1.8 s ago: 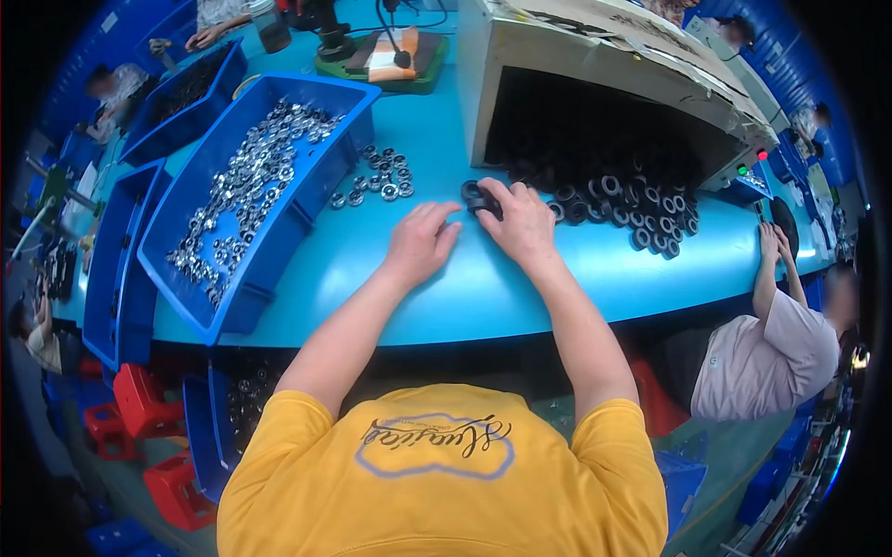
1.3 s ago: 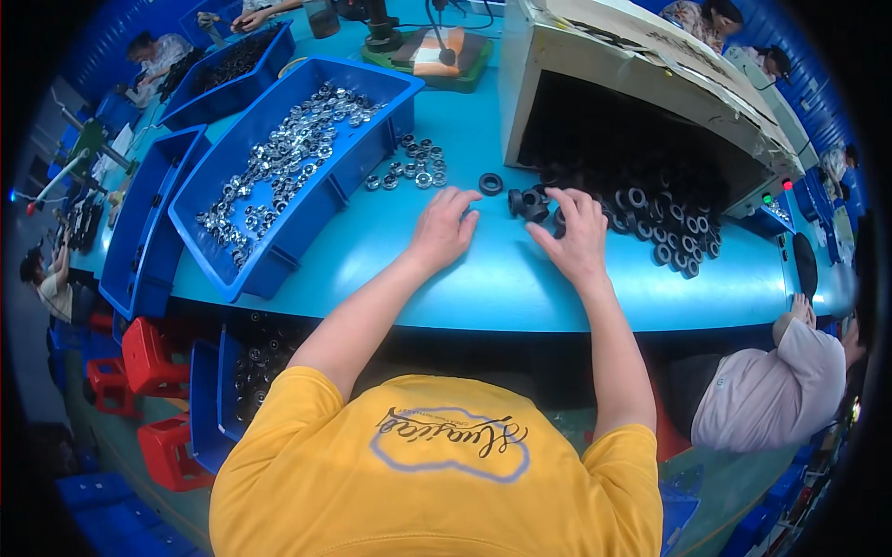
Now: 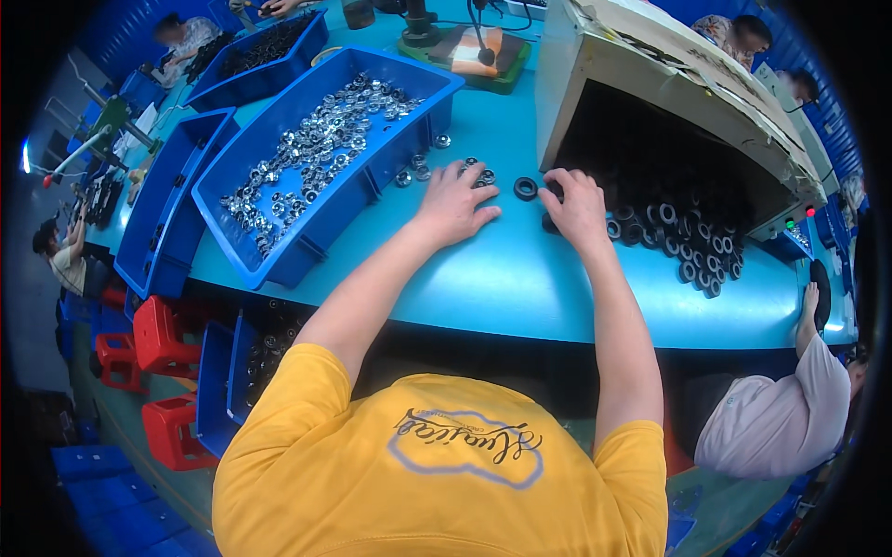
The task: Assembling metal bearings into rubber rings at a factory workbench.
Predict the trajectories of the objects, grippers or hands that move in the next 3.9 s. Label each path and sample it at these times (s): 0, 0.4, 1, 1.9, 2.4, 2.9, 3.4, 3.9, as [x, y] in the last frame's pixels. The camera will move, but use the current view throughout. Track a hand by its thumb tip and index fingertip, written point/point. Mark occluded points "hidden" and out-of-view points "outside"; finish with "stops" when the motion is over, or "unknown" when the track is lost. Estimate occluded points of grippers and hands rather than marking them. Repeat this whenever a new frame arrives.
black rubber ring: [525, 188] [525, 188] [525, 188] [501, 179] [470, 185] [470, 185] [470, 185] [502, 214]
handful of black rubber rings: [552, 209] [552, 210] [531, 202] hidden hidden hidden hidden hidden
cluster of shiny metal bearings: [475, 175] [462, 182] [462, 182] [462, 182] [462, 182] [453, 194] [457, 186] [457, 186]
handful of shiny metal bearings: hidden hidden [338, 108] [435, 173] [417, 189] [415, 181] [414, 184] [416, 188]
left hand: [493, 213]/[494, 191] [487, 166]/[480, 143] [357, 109]/[340, 87] [450, 190]/[447, 170] [448, 220]/[442, 189] [449, 219]/[439, 183] [446, 223]/[439, 187] [496, 215]/[503, 201]
right hand: [545, 194]/[550, 180] [542, 193]/[549, 188] [549, 220]/[551, 210] [514, 204]/[515, 184] [480, 149]/[490, 128] [440, 177]/[439, 162] [503, 213]/[511, 185] [511, 232]/[522, 201]

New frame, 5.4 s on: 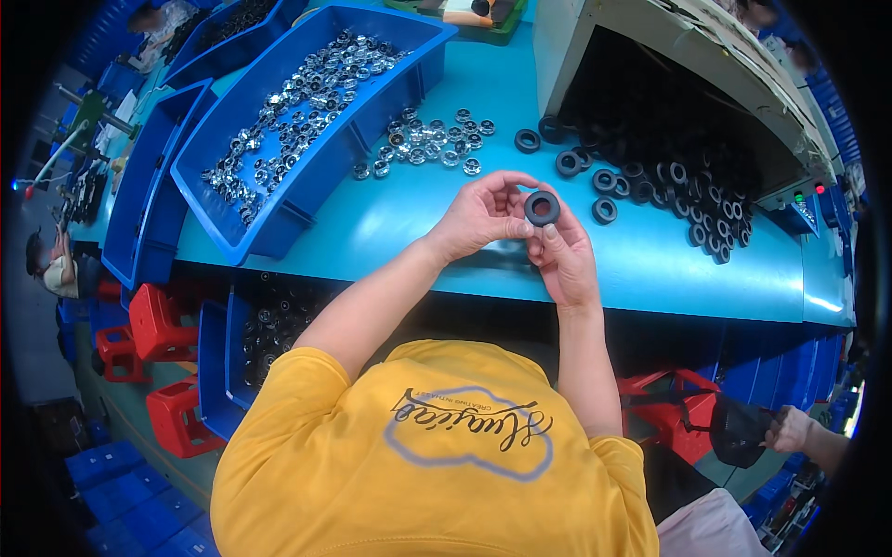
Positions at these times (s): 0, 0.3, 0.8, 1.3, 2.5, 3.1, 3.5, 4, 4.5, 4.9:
black rubber ring: [542, 209] [543, 212] [527, 216] [412, 146] [494, 185] [505, 194] [508, 197] [506, 200] [510, 200] [512, 209]
shiny metal bearing: [471, 167] [471, 167] [471, 167] [473, 165] [543, 190] [548, 192] [540, 201] [527, 200] [524, 199] [550, 200]
left hand: [531, 235]/[534, 185] [531, 235]/[533, 185] [537, 244]/[539, 195] [408, 138]/[447, 128] [482, 172]/[515, 161] [493, 182]/[519, 166] [499, 186]/[521, 166] [507, 198]/[524, 172] stops
right hand: [544, 223]/[538, 187] [546, 225]/[538, 187] [551, 222]/[527, 201] [475, 175]/[485, 150] [532, 201]/[549, 184] [542, 204]/[552, 182] [526, 210]/[545, 186] [517, 211]/[536, 191] [518, 213]/[537, 195] [536, 206]/[558, 189]

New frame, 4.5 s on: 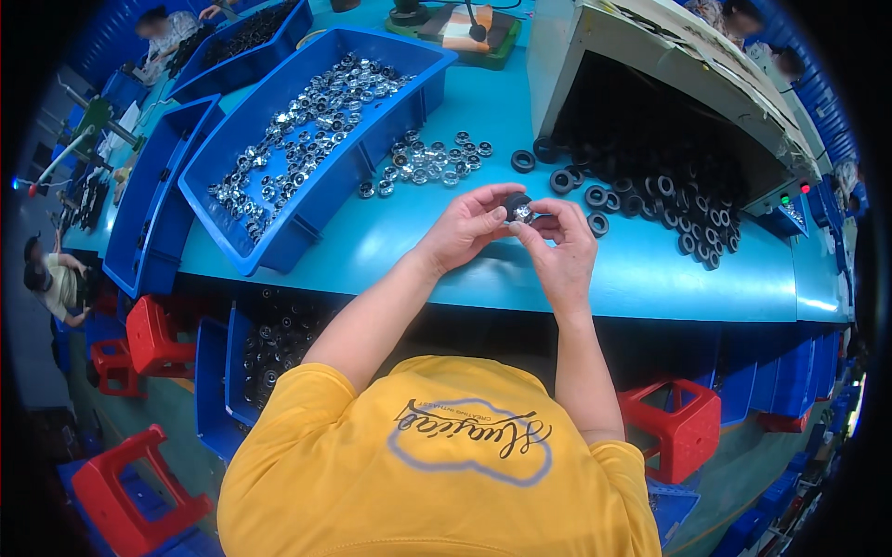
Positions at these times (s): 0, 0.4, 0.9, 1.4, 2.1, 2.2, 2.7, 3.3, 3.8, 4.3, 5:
black rubber ring: [516, 206] [519, 212] [516, 206] [513, 206] [503, 215] [506, 212] [517, 223] [515, 230] [513, 230] [515, 220] [526, 230]
shiny metal bearing: [523, 213] [546, 213] [526, 212] [514, 215] [504, 222] [508, 219] hidden hidden hidden hidden [529, 230]
left hand: [504, 211]/[520, 189] [506, 212]/[525, 192] [504, 208]/[524, 188] [516, 219]/[526, 197] [508, 214]/[515, 201] [510, 212]/[519, 198] [515, 227]/[528, 208] [520, 241]/[535, 209] [512, 215]/[522, 214] [510, 211]/[523, 207] [527, 245]/[540, 210]
right hand: [516, 227]/[533, 210] [533, 220]/[553, 204] [528, 224]/[536, 203] [516, 226]/[524, 213] [516, 224]/[518, 205] [518, 222]/[521, 203] [522, 223]/[525, 212] [526, 221]/[527, 212] [518, 226]/[518, 215] [518, 227]/[523, 213] [541, 216]/[528, 211]

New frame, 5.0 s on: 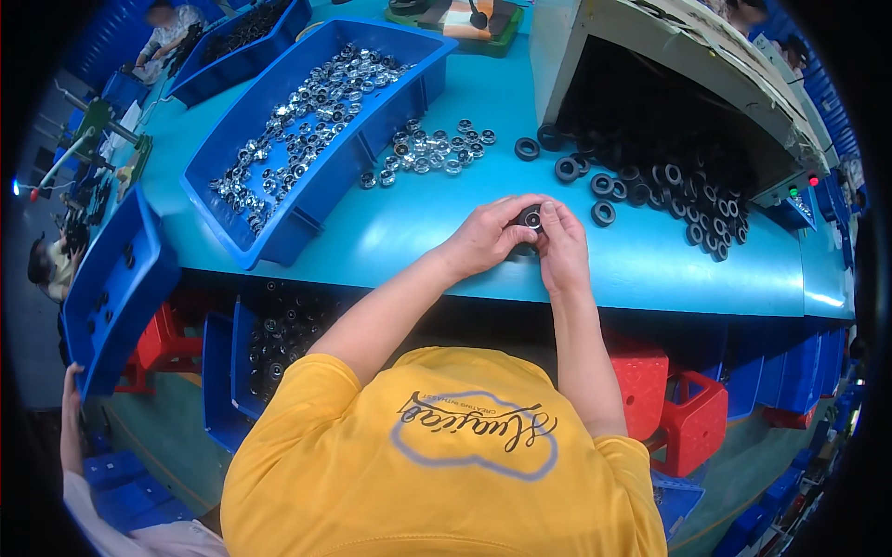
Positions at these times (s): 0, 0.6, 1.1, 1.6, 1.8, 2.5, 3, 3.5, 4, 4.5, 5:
black rubber ring: [530, 219] [529, 217] [528, 214] [529, 212] [529, 214] [314, 333] hidden hidden hidden hidden hidden
shiny metal bearing: [532, 219] [532, 217] [530, 216] [529, 213] [529, 214] [314, 331] hidden hidden hidden hidden hidden
black rubber ring: [604, 213] [604, 213] [604, 213] [604, 213] [604, 213] [604, 213] [574, 204] [524, 221] [508, 212] [491, 204] [491, 203]
shiny metal bearing: [488, 136] [488, 136] [488, 136] [488, 136] [488, 136] [488, 136] [488, 136] [488, 136] [488, 136] [486, 138] [501, 160]
left hand: [531, 235]/[544, 198] [535, 239]/[544, 202] [532, 233]/[538, 202] [532, 235]/[539, 198] [532, 237]/[538, 200] [333, 344]/[317, 319] [388, 312]/[389, 289] [504, 212]/[528, 198] [486, 204]/[513, 190] [469, 196]/[500, 182] [468, 195]/[500, 183]
right hand: [545, 205]/[532, 199] [543, 209]/[533, 201] [537, 217]/[534, 200] [540, 218]/[538, 198] [541, 225]/[542, 200] [608, 234]/[617, 219] [572, 223]/[579, 212] [529, 240]/[532, 224] [547, 198]/[544, 187] [500, 157]/[495, 133] [499, 169]/[499, 149]

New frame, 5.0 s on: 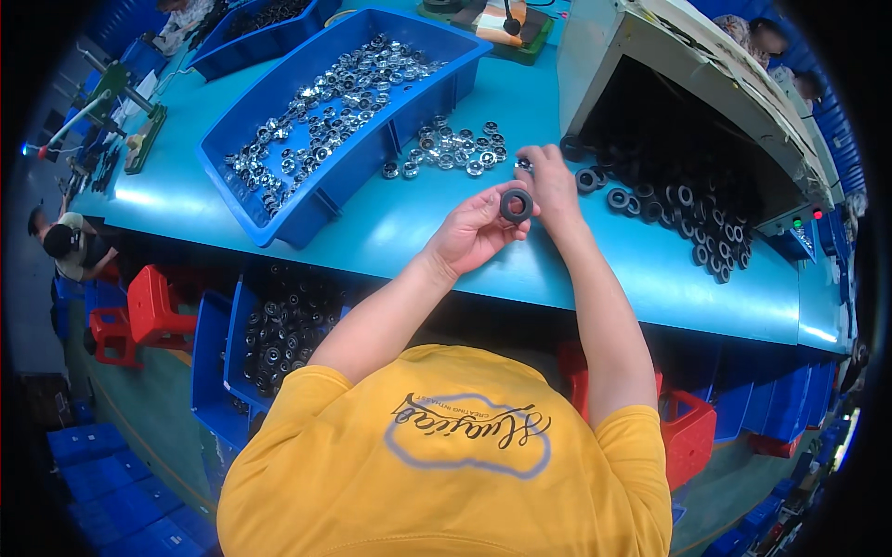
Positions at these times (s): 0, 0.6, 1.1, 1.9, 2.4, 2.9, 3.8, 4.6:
black rubber ring: [516, 205] [520, 209] [525, 216] [528, 217] [526, 220] [513, 219] [527, 224] [537, 234]
shiny metal bearing: [524, 164] [553, 212] [537, 219] [535, 220] [527, 229] [513, 223] [524, 228] hidden
left hand: [494, 195]/[524, 186] [497, 196]/[524, 189] [511, 211]/[531, 197] [513, 213]/[532, 197] [529, 227]/[541, 211] [521, 221]/[526, 207] [526, 226]/[534, 206] [531, 248]/[542, 210]
right hand: [520, 173]/[523, 154] [547, 225]/[557, 201] [530, 233]/[543, 210] [529, 235]/[543, 218] [528, 239]/[539, 220] [518, 244]/[524, 215] [533, 231]/[533, 218] [535, 234]/[540, 223]

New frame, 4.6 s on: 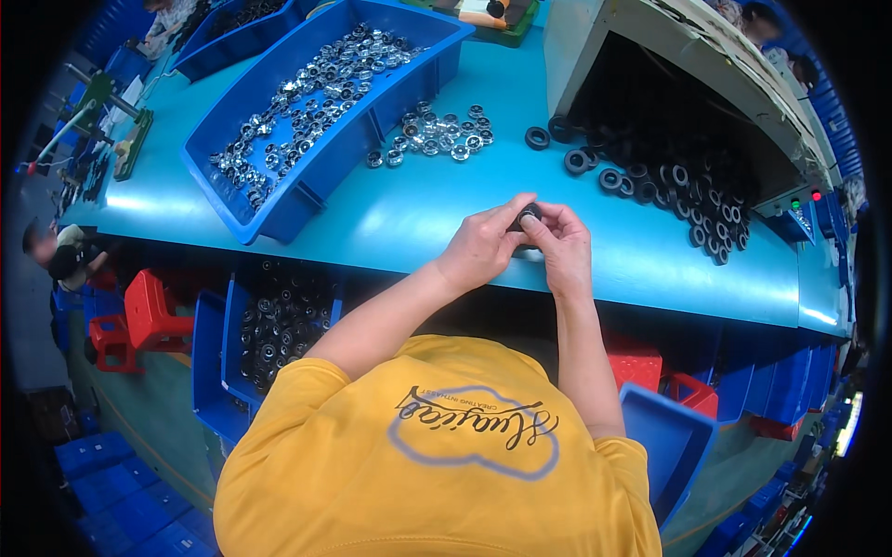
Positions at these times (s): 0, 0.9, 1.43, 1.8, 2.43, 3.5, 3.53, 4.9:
black rubber ring: [527, 217] [519, 209] [524, 217] [519, 219] [407, 248] hidden hidden hidden
shiny metal bearing: hidden [520, 209] [526, 217] [521, 219] [407, 248] hidden hidden hidden
black rubber ring: [537, 138] [537, 138] [537, 138] [537, 138] [537, 138] [533, 183] [534, 183] [499, 178]
shiny metal bearing: hidden [480, 139] [480, 139] [480, 139] [480, 139] [480, 139] [480, 139] [513, 149]
left hand: [522, 233]/[532, 192] [524, 231]/[527, 196] [529, 239]/[528, 202] [526, 230]/[527, 203] [419, 275]/[412, 230] [524, 177]/[543, 170] [526, 177]/[546, 171] [475, 167]/[517, 161]
right hand: [525, 218]/[530, 207] [531, 215]/[525, 200] [541, 219]/[532, 205] [541, 215]/[528, 209] [497, 157]/[499, 136] [538, 204]/[542, 192] [534, 205]/[538, 192] [500, 159]/[506, 139]

